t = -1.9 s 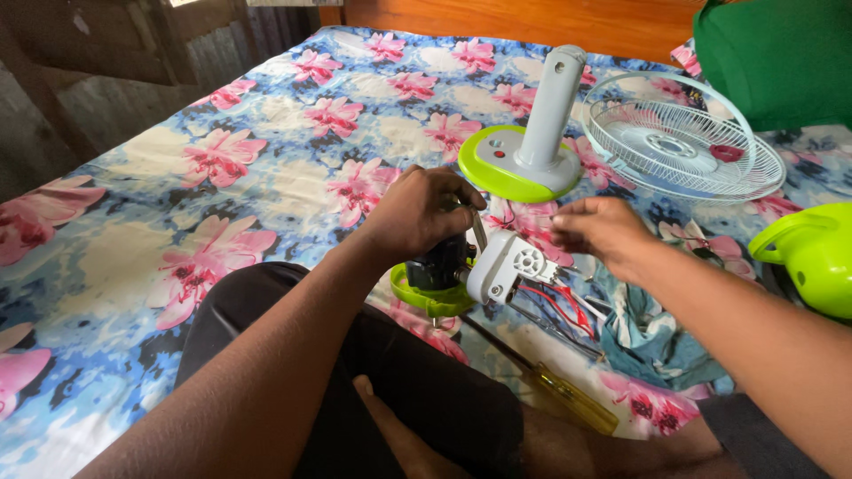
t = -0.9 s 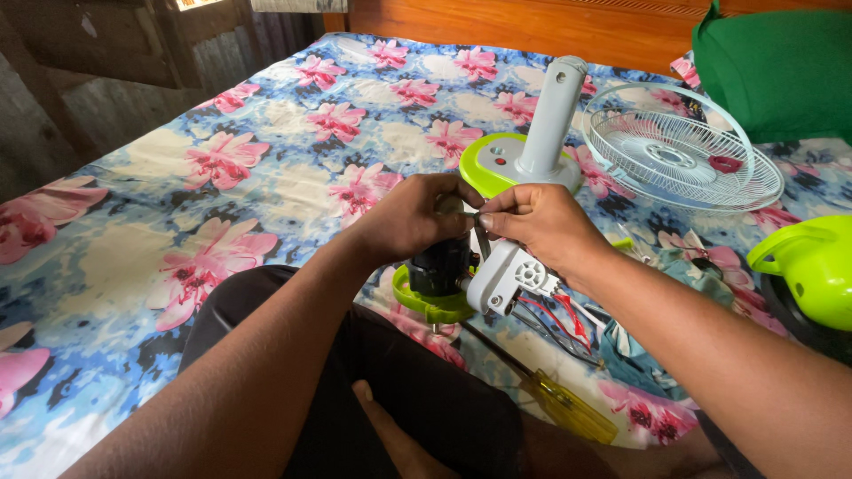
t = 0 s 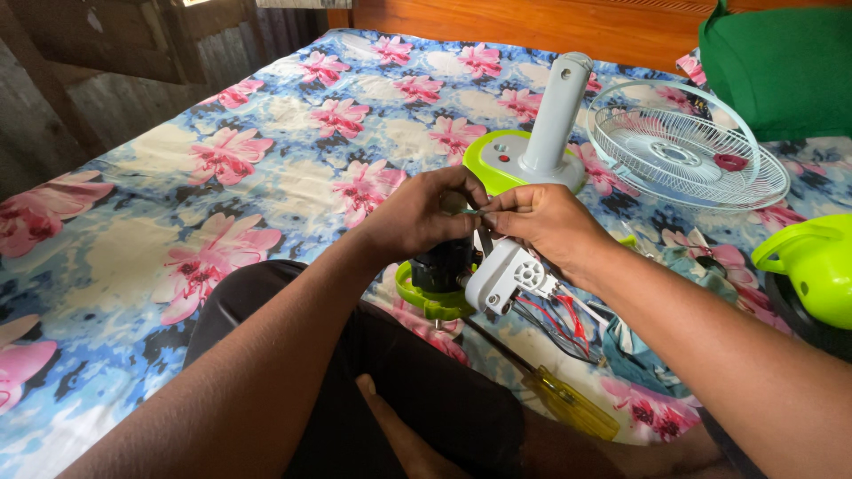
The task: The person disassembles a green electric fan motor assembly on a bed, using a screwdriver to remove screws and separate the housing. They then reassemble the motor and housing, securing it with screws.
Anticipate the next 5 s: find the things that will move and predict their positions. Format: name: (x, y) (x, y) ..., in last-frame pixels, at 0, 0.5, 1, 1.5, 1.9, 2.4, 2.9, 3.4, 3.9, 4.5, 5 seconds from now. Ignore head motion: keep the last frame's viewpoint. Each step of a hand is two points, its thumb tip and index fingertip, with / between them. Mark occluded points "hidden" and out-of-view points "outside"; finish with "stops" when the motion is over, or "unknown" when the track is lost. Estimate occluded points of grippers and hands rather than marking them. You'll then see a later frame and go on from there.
small metal screw: (477, 212) (483, 215) (496, 217) (509, 220) (490, 217) stops
right hand: (490, 218)/(485, 218) (493, 218)/(490, 218) (526, 265)/(526, 255) (521, 228)/(519, 230) (498, 229)/(499, 226) (500, 232)/(502, 231) (500, 229)/(502, 228) (503, 227)/(505, 225) (499, 221)/(501, 222) (494, 225)/(497, 227) (500, 221)/(500, 223)

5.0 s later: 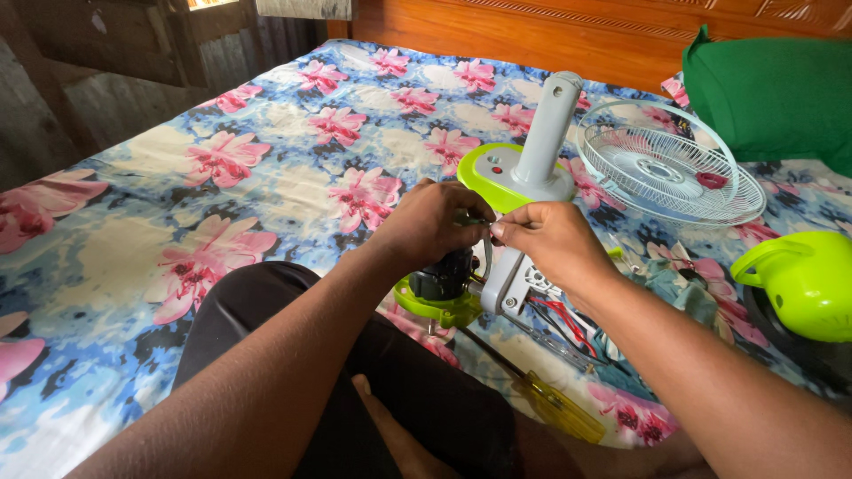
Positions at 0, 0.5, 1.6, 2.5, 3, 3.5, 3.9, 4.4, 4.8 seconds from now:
yellow-handled screwdriver: (528, 382) (528, 382) (528, 382) (528, 382) (539, 384) (573, 355) (599, 269) (593, 266) (594, 264)
left hand: (486, 237)/(485, 220) (486, 235)/(484, 219) (487, 238)/(485, 220) (484, 233)/(484, 217) (464, 225)/(466, 209) stops
right hand: (497, 230)/(496, 232) (495, 228)/(495, 235) (496, 230)/(494, 235) (505, 215)/(509, 225) (555, 414)/(558, 383) (603, 371)/(593, 356) (619, 285)/(623, 286) (609, 284)/(603, 277) (610, 279)/(610, 268)

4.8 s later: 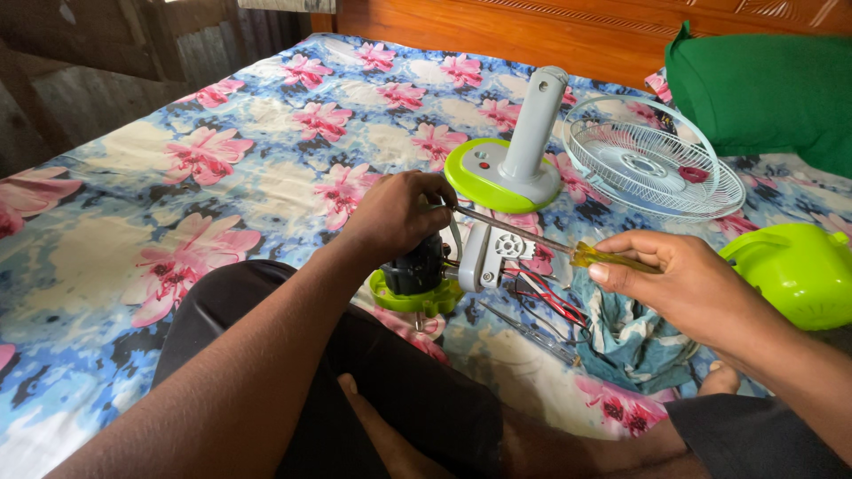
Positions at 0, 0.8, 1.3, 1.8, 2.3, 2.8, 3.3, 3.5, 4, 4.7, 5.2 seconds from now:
right hand: (593, 270)/(594, 259) (601, 260)/(598, 275) (601, 263)/(599, 277) (606, 275)/(606, 239) (629, 252)/(626, 275) (626, 275)/(620, 269) (620, 246)/(628, 283) (621, 275)/(620, 256) (622, 254)/(615, 279) (618, 253)/(607, 282) (615, 278)/(612, 295)

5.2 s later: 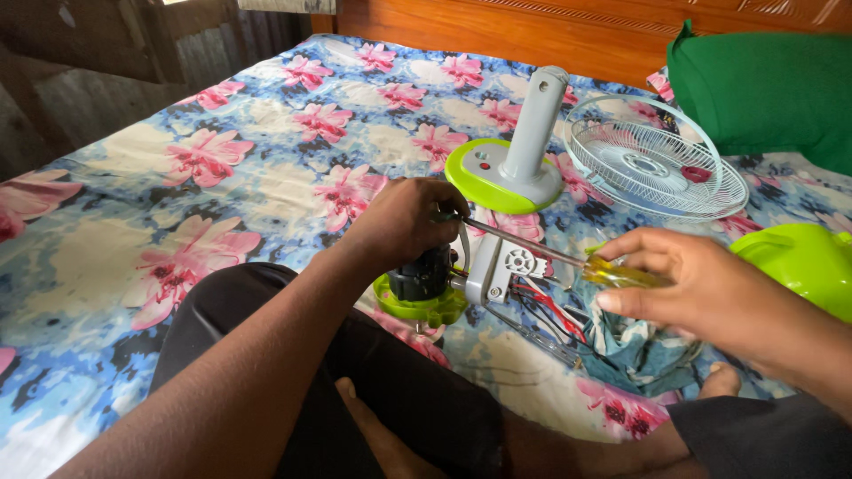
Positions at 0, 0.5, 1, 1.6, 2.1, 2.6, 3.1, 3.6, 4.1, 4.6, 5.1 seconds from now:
black and green fan motor assembly: (423, 273) (430, 276) (432, 279) (437, 282) (436, 282) (432, 283) (435, 278) (447, 264) (472, 176) (469, 190) (476, 182)
yellow-handled screwdriver: (590, 267) (602, 279) (605, 311) (615, 316) (607, 322) (604, 316) (593, 293) hidden hidden hidden hidden
left hand: (458, 229)/(461, 214) (469, 236)/(475, 220) (472, 240)/(478, 223) (477, 249)/(486, 230) (472, 251)/(482, 232) (472, 251)/(480, 233) (466, 230)/(474, 210) (462, 186)/(448, 151) (376, 175)/(438, 204) (399, 152)/(466, 152) (428, 157)/(444, 136)
right hand: (618, 280)/(615, 297) (595, 306)/(585, 316) (598, 305)/(587, 299) (588, 283)/(597, 302) (569, 287)/(569, 304) (554, 274)/(565, 297) (569, 267)/(568, 258) (494, 267)/(492, 275) (543, 211)/(528, 215) (505, 262)/(488, 252) (489, 275)/(479, 246)

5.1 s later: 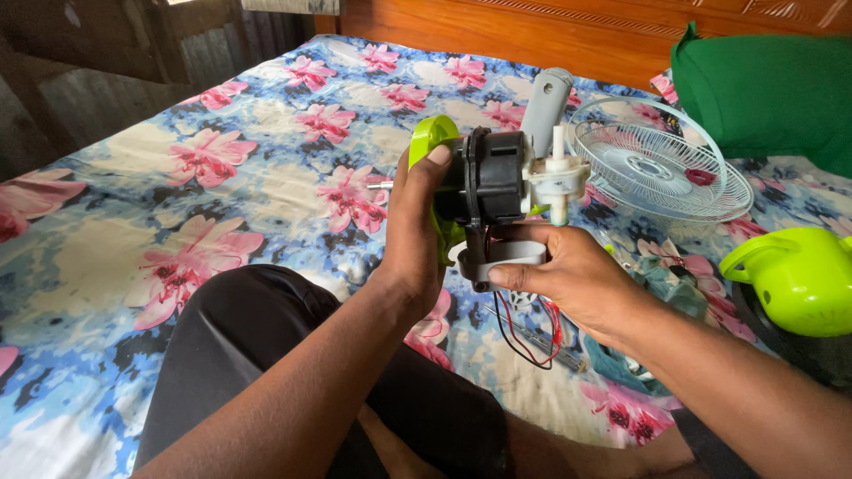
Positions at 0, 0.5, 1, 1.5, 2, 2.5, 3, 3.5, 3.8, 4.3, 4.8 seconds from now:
black and green fan motor assembly: (482, 181) (475, 179) (459, 183) (457, 185) (454, 186) (468, 189) (487, 206) (506, 205) stops
left hand: (434, 155)/(450, 133) (421, 153)/(442, 139) (411, 154)/(449, 160) (406, 155)/(446, 158) (402, 158)/(447, 165) (420, 156)/(456, 169) (451, 161)/(467, 163) (408, 167)/(382, 158) (412, 161)/(415, 180) (414, 163)/(419, 179) (414, 165)/(415, 189)
right hand: (493, 276)/(483, 246) (485, 274)/(484, 241) (485, 263)/(487, 245) (480, 262)/(486, 244) (550, 197)/(534, 208) (556, 207)/(545, 207) (554, 200)/(535, 176) (558, 200)/(538, 196) (556, 202)/(536, 201) (557, 199)/(540, 196) (560, 199)/(551, 195)

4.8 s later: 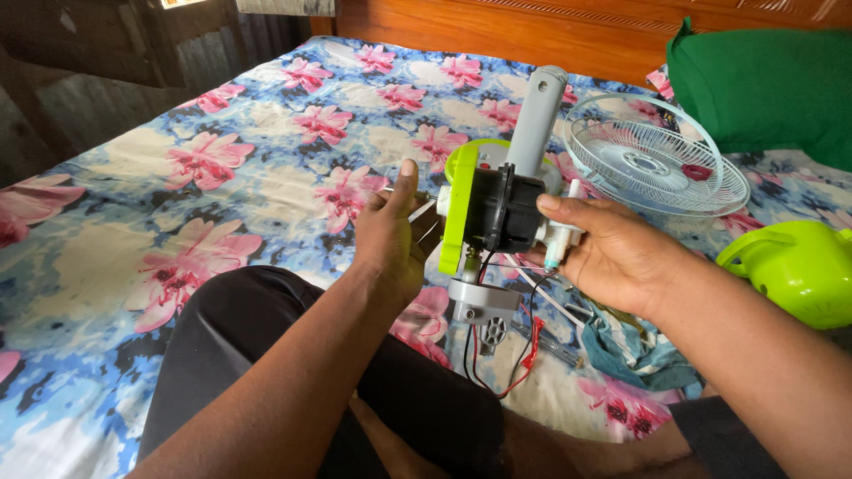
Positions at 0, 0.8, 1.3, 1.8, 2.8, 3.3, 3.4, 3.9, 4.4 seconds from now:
black and green fan motor assembly: (499, 210) (504, 206) (507, 204) (503, 211) (478, 211) (487, 210) (489, 212) (505, 205) (501, 207)
left hand: (406, 171)/(409, 196) (403, 172)/(414, 185) (414, 173)/(420, 185) (466, 182)/(499, 200) (428, 172)/(475, 192) (437, 169)/(487, 195) (443, 165)/(491, 190) (466, 164)/(500, 182) (461, 165)/(498, 184)
right hand: (551, 203)/(543, 199) (556, 197)/(541, 192) (557, 192)/(542, 190) (551, 191)/(539, 194) (526, 249)/(536, 148) (575, 167)/(546, 179) (573, 170)/(553, 186) (591, 169)/(573, 177) (581, 156)/(555, 181)

